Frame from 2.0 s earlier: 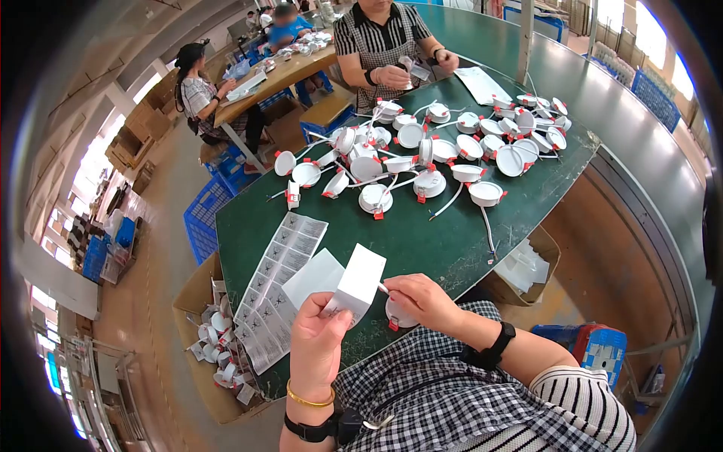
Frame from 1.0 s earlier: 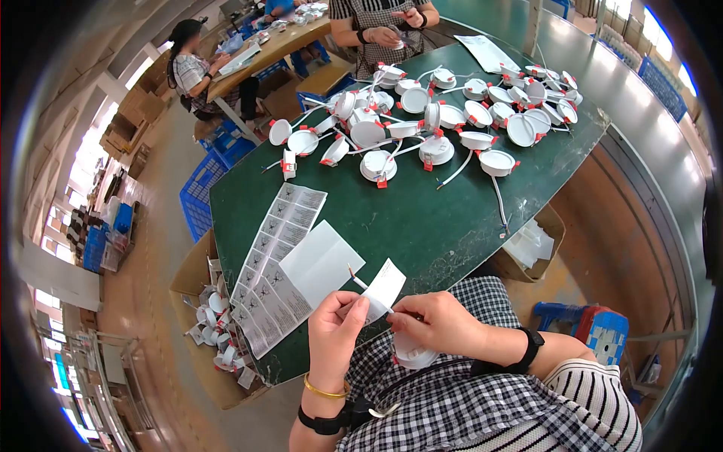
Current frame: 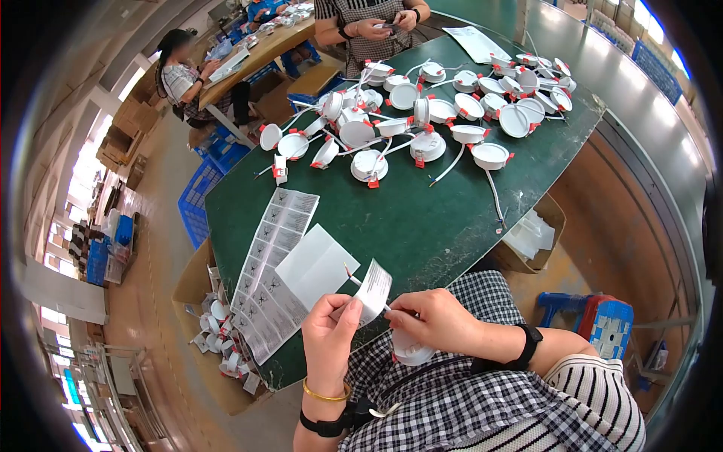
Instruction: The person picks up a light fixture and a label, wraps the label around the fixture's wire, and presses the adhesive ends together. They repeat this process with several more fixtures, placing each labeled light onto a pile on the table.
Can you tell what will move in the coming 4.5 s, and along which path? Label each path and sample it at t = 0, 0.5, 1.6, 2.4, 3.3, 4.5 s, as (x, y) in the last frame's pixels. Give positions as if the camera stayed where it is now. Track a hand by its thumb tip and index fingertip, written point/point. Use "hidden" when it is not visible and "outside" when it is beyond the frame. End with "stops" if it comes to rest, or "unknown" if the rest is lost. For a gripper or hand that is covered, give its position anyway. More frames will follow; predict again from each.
white round downlight with red clips and wire: (412, 348) (412, 348) (413, 343) (444, 331) (436, 343) hidden
printed adhesive label: (372, 292) (376, 287) (377, 282) (393, 297) (395, 302) (390, 294)
left hand: (355, 301)/(355, 301) (359, 298)/(358, 299) (360, 294)/(359, 297) (369, 318)/(362, 310) (369, 311)/(363, 309) (366, 303)/(341, 294)
right hand: (393, 316)/(395, 317) (392, 316)/(394, 319) (394, 314)/(400, 300) (423, 298)/(424, 285) (429, 306)/(430, 299) unknown

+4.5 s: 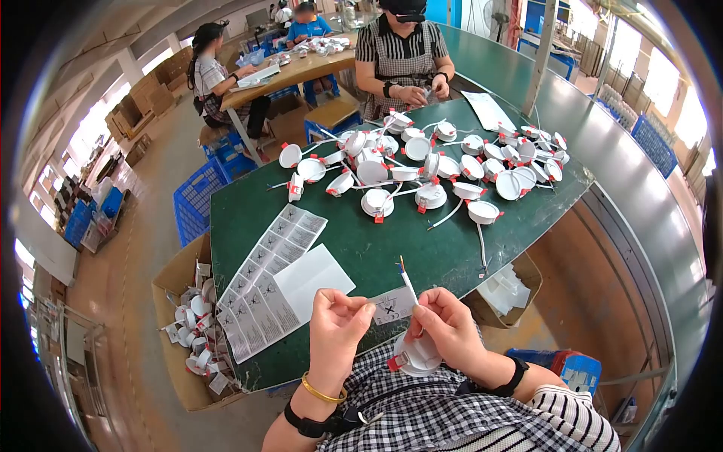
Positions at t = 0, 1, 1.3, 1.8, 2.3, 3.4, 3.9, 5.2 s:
white round downlight with red clips and wire: hidden (422, 357) (427, 350) (419, 326) (413, 333) (427, 262) (443, 255) (207, 318)
printed adhesive label: (392, 305) (395, 309) (397, 302) (398, 276) (389, 284) (427, 204) (453, 191) (173, 289)
left hand: (370, 310)/(349, 300) (409, 306)/(403, 305) (404, 303)/(400, 301) (360, 283)/(373, 288) (386, 282)/(390, 280) (413, 198)/(425, 206) (449, 171)/(456, 200) (195, 318)/(194, 305)

